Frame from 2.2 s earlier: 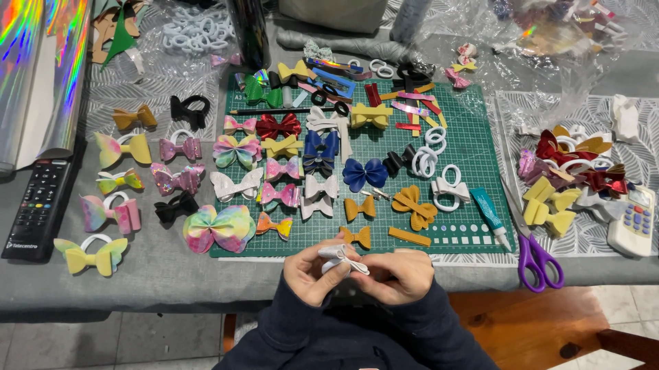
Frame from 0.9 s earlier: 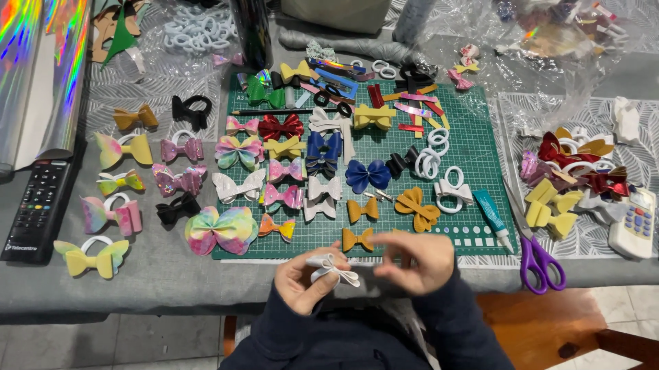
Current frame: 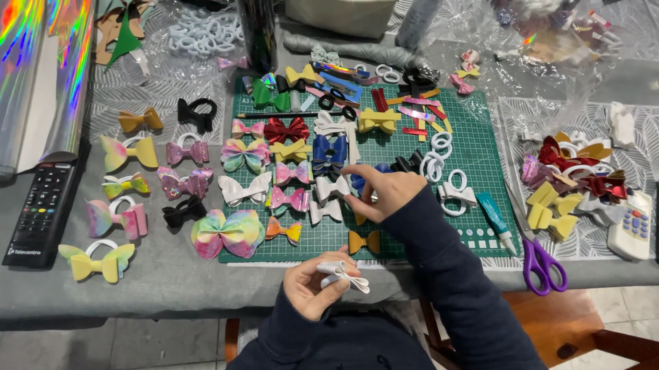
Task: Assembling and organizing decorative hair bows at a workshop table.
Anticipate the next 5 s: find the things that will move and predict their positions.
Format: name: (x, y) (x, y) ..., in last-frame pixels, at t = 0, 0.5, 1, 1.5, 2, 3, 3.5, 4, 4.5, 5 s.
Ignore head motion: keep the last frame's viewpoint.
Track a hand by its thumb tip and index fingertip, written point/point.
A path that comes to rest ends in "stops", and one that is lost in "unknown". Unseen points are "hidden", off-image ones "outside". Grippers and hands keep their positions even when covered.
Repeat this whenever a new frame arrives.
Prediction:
white bow on a white hair elastic: (343, 276) (344, 276) (344, 277) (344, 268) (352, 266) (354, 267) (354, 265) (353, 265) (356, 270) (352, 272)
left hand: (347, 281)/(349, 271) (348, 282)/(352, 272) (348, 282)/(352, 271) (346, 272)/(350, 257) (355, 273)/(359, 260) (356, 273)/(361, 260) (356, 271)/(363, 261) (355, 271)/(362, 260) (359, 275)/(363, 265) (357, 275)/(360, 267)
right hand: (345, 199)/(346, 171) (363, 203)/(369, 193) (365, 207)/(372, 197) (371, 297)/(382, 259) (363, 279)/(375, 266) (367, 278)/(377, 266) (366, 275)/(375, 264) (365, 276)/(376, 266) (368, 282)/(380, 269) (364, 287)/(378, 268)

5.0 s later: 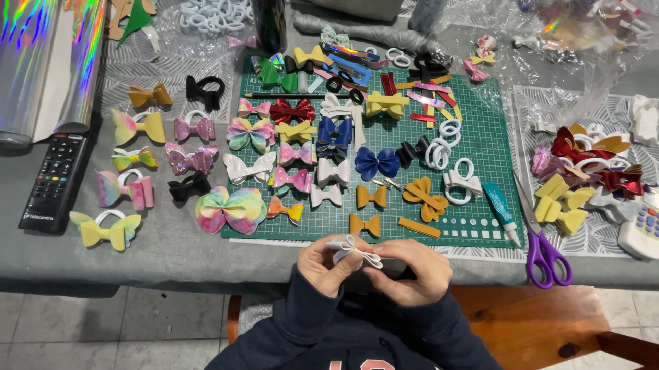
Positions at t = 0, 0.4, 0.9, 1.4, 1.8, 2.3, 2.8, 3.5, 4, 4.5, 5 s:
white bow on a white hair elastic: (354, 252) (352, 251) (352, 250) (364, 243) (367, 251) (362, 255) (384, 254) (378, 244) (378, 234) (389, 243) (388, 245)
white bow on a white hair elastic: (462, 182) (462, 182) (462, 182) (462, 182) (462, 182) (462, 182) (462, 182) (462, 182) (462, 182) (414, 219) (397, 217)
left hand: (359, 255)/(362, 248) (357, 254)/(360, 249) (357, 253)/(360, 247) (357, 282)/(362, 229) (363, 264)/(369, 233) (366, 258)/(364, 246) (341, 248)/(362, 235) (346, 245)/(361, 224) (308, 225)/(367, 214) (317, 222)/(382, 222) (311, 223)/(378, 225)
right hand: (366, 267)/(380, 248) (367, 265)/(381, 247) (367, 262)/(380, 246) (379, 253)/(390, 229) (380, 257)/(393, 235) (376, 261)/(387, 242) (402, 266)/(405, 265) (405, 260)/(397, 253) (469, 192)/(482, 167) (422, 230)/(443, 211) (423, 237)/(412, 220)

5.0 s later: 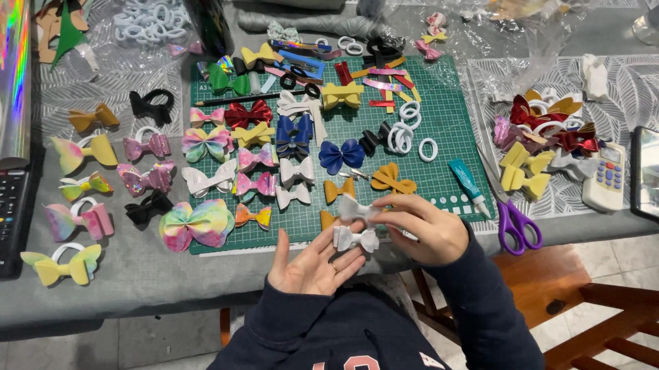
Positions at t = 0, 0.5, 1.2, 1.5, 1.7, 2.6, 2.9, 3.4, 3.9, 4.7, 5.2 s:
white bow on a white hair elastic: (355, 239) (351, 243) (352, 247) (354, 246) (354, 246) (590, 80) (562, 90) stops
white bow on a white hair elastic: (358, 211) (353, 208) (348, 223) (352, 222) (357, 226) (586, 64) (547, 67) stops
teal glue tube: (468, 186) (468, 186) (468, 186) (468, 186) (468, 186) (468, 186) (468, 186) (465, 176) (471, 175) (478, 193) (479, 195)
right hand: (390, 226)/(375, 212) (375, 211)/(374, 180) (371, 235)/(365, 216) (362, 264)/(362, 219) (369, 252)/(367, 224) (590, 94)/(600, 83) unknown

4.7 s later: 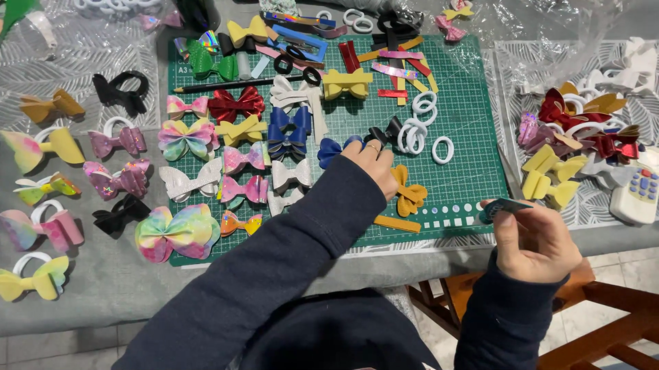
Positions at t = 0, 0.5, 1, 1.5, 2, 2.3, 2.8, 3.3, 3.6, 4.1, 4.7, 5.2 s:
teal glue tube: (500, 209) (502, 214) (501, 217) (424, 234) (396, 236) (434, 235) (457, 256) (439, 257) stops
metal alligator hair clip: hidden hidden hidden (395, 214) (373, 240) (362, 241) (365, 251) stops
left hand: (381, 187)/(369, 185) (374, 171)/(366, 174) (376, 189)/(366, 190) (378, 209)/(382, 205) (368, 249)/(374, 227) (352, 246)/(350, 229) (352, 255)/(349, 241) (351, 257)/(347, 241) (352, 258)/(346, 243) (353, 260)/(346, 245) stops
right hand: (502, 211)/(511, 210) (510, 213)/(513, 210) (508, 216)/(511, 212) (427, 236)/(426, 226) (402, 244)/(403, 232) (447, 226)/(444, 219) (463, 264)/(455, 249) (438, 266)/(433, 249) (439, 263)/(430, 249) (437, 264)/(430, 251) (436, 265)/(430, 252) (438, 268)/(433, 255)

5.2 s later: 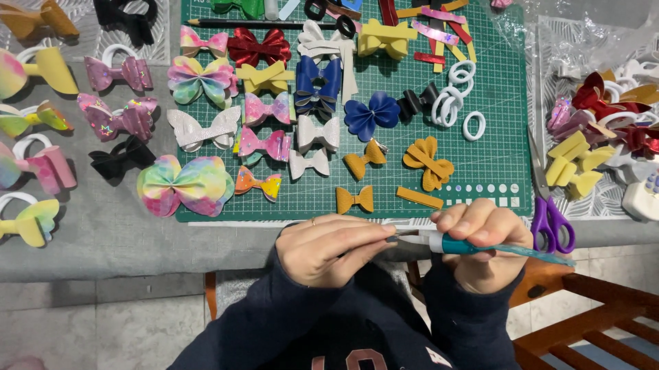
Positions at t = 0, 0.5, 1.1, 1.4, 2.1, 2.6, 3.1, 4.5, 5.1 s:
teal glue tube: (480, 246) (489, 250) (496, 253) (550, 271) (491, 173) stops
metal alligator hair clip: (404, 232) (407, 234) (406, 237) (400, 236) (403, 240) (415, 242) (426, 241) (404, 194) (364, 196)
left hand: (387, 241)/(387, 228) (392, 244)/(389, 230) (392, 245)/(390, 229) (384, 238)/(381, 226) (386, 244)/(383, 233) (395, 247)/(392, 232) (400, 244)/(400, 233) (348, 214)/(359, 194) (349, 222)/(353, 201)
right hand: (480, 257)/(474, 242) (486, 261)/(480, 243) (489, 261)/(484, 246) (552, 258)/(544, 243) (416, 236)/(426, 221) (405, 248)/(406, 231) (417, 243)/(416, 228) (408, 197)/(413, 186) (377, 202)/(376, 188)

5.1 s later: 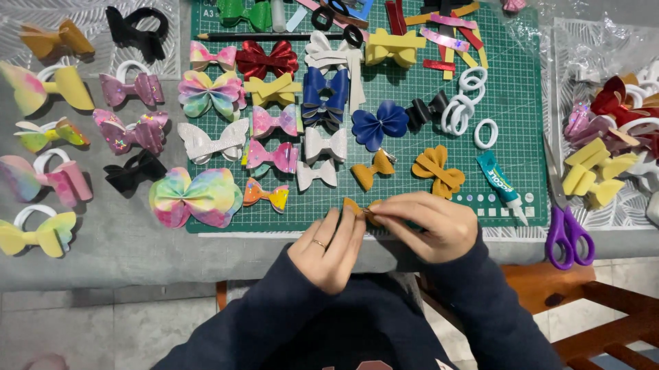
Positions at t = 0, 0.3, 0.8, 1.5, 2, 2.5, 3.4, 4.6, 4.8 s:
left hand: (353, 235)/(357, 214) (353, 235)/(355, 215) (351, 242)/(353, 218) (350, 237)/(349, 219) (351, 236)/(349, 221) (350, 235)/(349, 222) (348, 236)/(355, 208) (358, 257)/(357, 211) (357, 254)/(358, 209)

